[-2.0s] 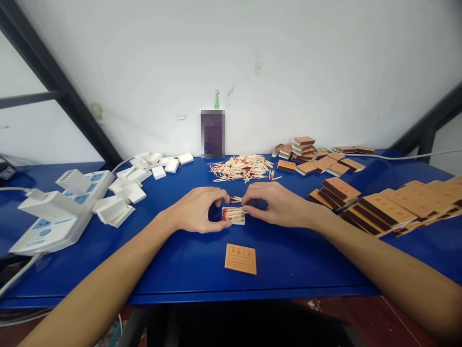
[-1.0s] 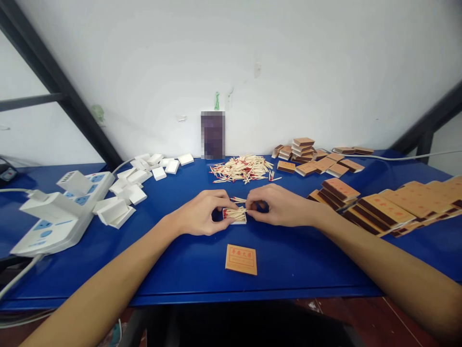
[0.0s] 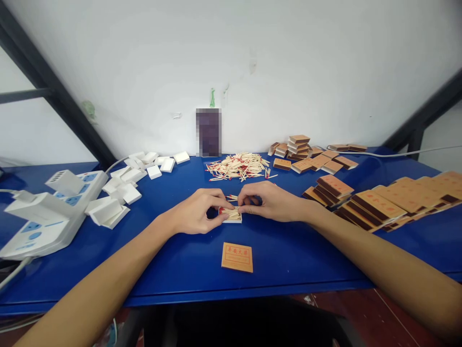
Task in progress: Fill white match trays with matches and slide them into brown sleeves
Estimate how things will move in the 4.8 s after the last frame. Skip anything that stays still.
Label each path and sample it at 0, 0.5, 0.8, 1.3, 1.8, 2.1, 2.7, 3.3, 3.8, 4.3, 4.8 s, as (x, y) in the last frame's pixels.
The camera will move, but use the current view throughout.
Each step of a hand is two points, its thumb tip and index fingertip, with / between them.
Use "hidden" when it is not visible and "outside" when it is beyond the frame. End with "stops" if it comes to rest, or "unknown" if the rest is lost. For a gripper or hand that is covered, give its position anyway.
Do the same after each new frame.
left hand: (228, 216)/(236, 213) (230, 221)/(231, 213) (231, 220)/(232, 213) (231, 223)/(228, 212) (231, 226)/(229, 211) (231, 229)/(224, 214) (229, 219)/(214, 207) (231, 221)/(231, 209) stops
right hand: (238, 211)/(242, 209) (239, 220)/(237, 220) (239, 218)/(235, 218) (238, 219)/(233, 220) (244, 203)/(235, 199) (237, 200)/(231, 201) (241, 196)/(237, 198) (241, 192)/(238, 188) (240, 199)/(242, 201) (238, 204)/(240, 207) (240, 202)/(241, 205)

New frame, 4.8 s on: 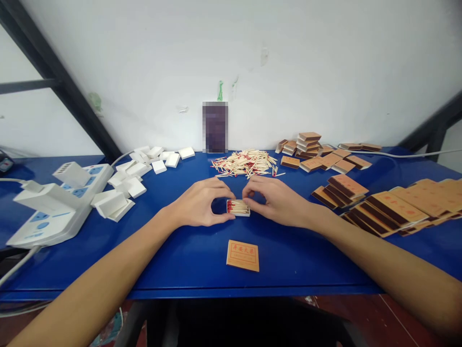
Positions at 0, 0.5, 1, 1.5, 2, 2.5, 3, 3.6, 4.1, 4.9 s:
white match tray: (238, 209) (239, 209) (239, 209) (239, 210) (239, 211) (238, 209) (233, 199) (234, 200) (234, 200) (235, 190)
brown matchbox sleeve: (243, 255) (243, 255) (243, 255) (243, 255) (243, 255) (243, 255) (262, 204) (253, 196) (255, 197) (253, 191)
bunch of red-tipped matches: (238, 206) (239, 206) (239, 206) (239, 206) (239, 207) (237, 206) (233, 197) (234, 198) (234, 198) (235, 188)
left hand: (236, 218)/(236, 203) (235, 215)/(236, 206) (231, 200)/(234, 199) (234, 200)/(234, 200) (237, 205)/(235, 202) (233, 215)/(238, 199) (230, 206)/(238, 188) (230, 207)/(241, 195) (230, 207)/(239, 195) (226, 195)/(240, 188)
right hand: (246, 199)/(247, 202) (244, 201)/(243, 202) (243, 204)/(243, 202) (243, 199)/(243, 202) (242, 199)/(242, 201) (242, 207)/(245, 202) (263, 215)/(253, 202) (256, 205)/(245, 192) (257, 205)/(250, 195) (252, 197)/(252, 187)

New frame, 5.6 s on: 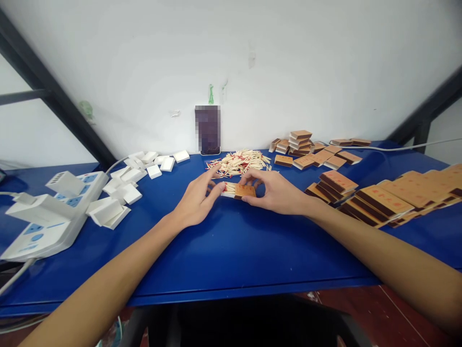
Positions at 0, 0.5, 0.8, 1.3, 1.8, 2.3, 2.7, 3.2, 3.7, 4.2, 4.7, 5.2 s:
white match tray: (229, 191) (229, 196) (228, 198) (228, 197) (229, 195) (229, 196) (228, 198) (226, 200) (226, 198) (227, 199) (226, 196) (224, 189)
brown matchbox sleeve: (245, 192) (245, 193) (244, 195) (243, 197) (244, 194) (245, 195) (243, 196) (240, 200) (241, 198) (242, 199) (240, 195) (253, 193)
bunch of red-tipped matches: (230, 189) (229, 194) (229, 196) (228, 195) (231, 193) (231, 194) (230, 197) (226, 200) (228, 199) (228, 200) (227, 198) (230, 201)
left hand: (223, 184)/(224, 167) (229, 192)/(231, 187) (229, 192)/(232, 191) (233, 197)/(234, 189) (230, 191)/(235, 185) (230, 193)/(235, 186) (232, 193)/(236, 188) (234, 192)/(237, 187) (235, 192)/(237, 187) (234, 194)/(240, 188) (233, 193)/(236, 189) (222, 193)/(225, 188)
right hand: (245, 198)/(242, 189) (245, 200)/(235, 190) (244, 204)/(232, 193) (241, 206)/(231, 192) (243, 202)/(232, 190) (244, 203)/(232, 191) (241, 205)/(231, 193) (236, 208)/(227, 196) (238, 204)/(234, 192) (237, 206)/(232, 193) (238, 204)/(233, 190) (252, 200)/(247, 191)

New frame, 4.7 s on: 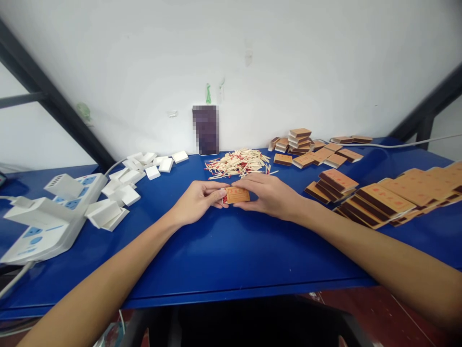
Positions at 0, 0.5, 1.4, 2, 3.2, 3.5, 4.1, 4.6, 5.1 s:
white match tray: (224, 197) (223, 190) (238, 235) (234, 239) stops
brown matchbox sleeve: (238, 195) (252, 193) (264, 191) hidden hidden hidden hidden hidden hidden
left hand: (232, 193)/(235, 189) (220, 194)/(223, 188) (231, 226)/(231, 228) (229, 213)/(228, 188) (219, 206)/(227, 201) (220, 206)/(227, 199) (222, 209)/(228, 204) (222, 210)/(224, 203) (220, 212)/(222, 202)
right hand: (237, 204)/(232, 190) (251, 199)/(245, 191) (263, 199)/(260, 189) (230, 211)/(221, 197) (232, 201)/(231, 201) (232, 202)/(229, 199) (231, 204)/(232, 205) (234, 199)/(231, 201) (236, 199)/(233, 201)

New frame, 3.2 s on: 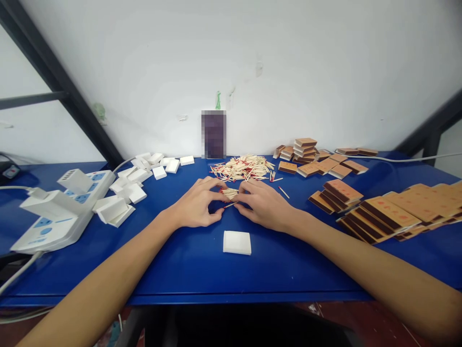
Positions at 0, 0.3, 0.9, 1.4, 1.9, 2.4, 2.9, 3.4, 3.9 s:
left hand: (223, 209)/(231, 205) (224, 209)/(231, 203) (226, 212)/(232, 207) (226, 213)/(228, 206) (224, 215)/(226, 205) (223, 214)/(227, 204) (224, 214)/(227, 205) (225, 216)/(227, 209) (217, 201)/(218, 201)

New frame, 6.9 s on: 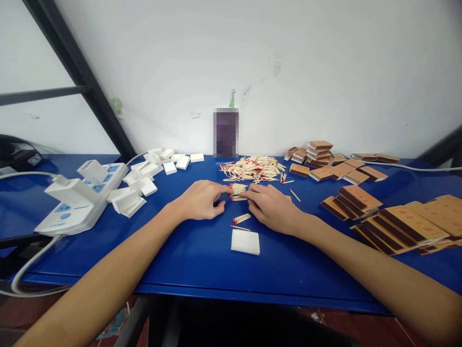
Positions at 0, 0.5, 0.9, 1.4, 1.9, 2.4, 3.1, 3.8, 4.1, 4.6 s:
white match tray: (245, 242) (245, 242) (245, 242) (245, 242) (245, 242) (245, 242) (246, 249) (247, 253) stops
small bunch of red-tipped matches: (242, 219) (242, 219) (242, 219) (242, 219) (242, 222) (243, 229) stops
small bunch of red-tipped matches: (239, 199) (239, 198) (240, 203) (241, 209) (240, 217) (243, 223) stops
left hand: (222, 203)/(233, 196) (222, 204)/(234, 198) (222, 204)/(237, 203) (222, 204)/(238, 206) (225, 203)/(233, 207) (225, 206)/(233, 209) (227, 207)/(240, 209) (225, 198)/(230, 199) (223, 197)/(229, 196) (221, 192)/(227, 191)
right hand: (250, 201)/(240, 199) (249, 200)/(238, 197) (250, 204)/(241, 205) (250, 210)/(243, 212) (251, 215)/(243, 220) (252, 209)/(242, 213) (249, 265)/(254, 246) (244, 203)/(237, 196) (246, 206)/(237, 201) (244, 198)/(239, 195)

